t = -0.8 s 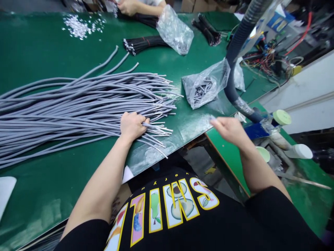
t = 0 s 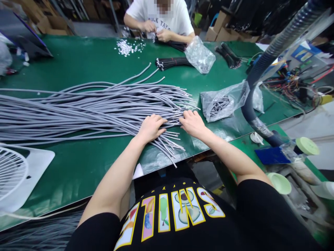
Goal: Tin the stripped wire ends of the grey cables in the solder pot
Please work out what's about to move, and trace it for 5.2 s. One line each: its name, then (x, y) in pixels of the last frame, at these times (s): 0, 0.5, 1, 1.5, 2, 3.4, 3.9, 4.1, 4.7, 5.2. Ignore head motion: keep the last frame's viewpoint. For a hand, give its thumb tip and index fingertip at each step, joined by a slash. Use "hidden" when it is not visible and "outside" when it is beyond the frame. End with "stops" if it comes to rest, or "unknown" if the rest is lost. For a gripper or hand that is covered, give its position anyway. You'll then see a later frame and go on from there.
bundle of grey cables: (107, 114) (106, 113) (110, 112) (115, 113) (107, 115) (115, 113) (107, 114) (105, 114) (104, 114) (106, 111)
short grey cable sheath piece: hidden (180, 130) (172, 147) hidden hidden hidden hidden hidden hidden hidden
short grey cable sheath piece: hidden hidden hidden hidden hidden hidden hidden hidden (170, 130) (182, 170)
left hand: (165, 129)/(166, 122) (167, 129)/(163, 127) (165, 125)/(160, 129) (168, 129)/(160, 128) (166, 130)/(162, 129) (168, 121)/(161, 126) (164, 121)/(165, 126) (164, 126)/(165, 123) (166, 124)/(162, 122) (168, 123)/(162, 124)
right hand: (181, 124)/(182, 121) (179, 131)/(185, 131) (172, 157)/(180, 162) (229, 103)/(233, 104) (182, 122)/(181, 117) (218, 141)/(223, 151) (180, 126)/(180, 127) (175, 125)/(178, 122) (167, 131)/(173, 133) (182, 157)/(191, 163)

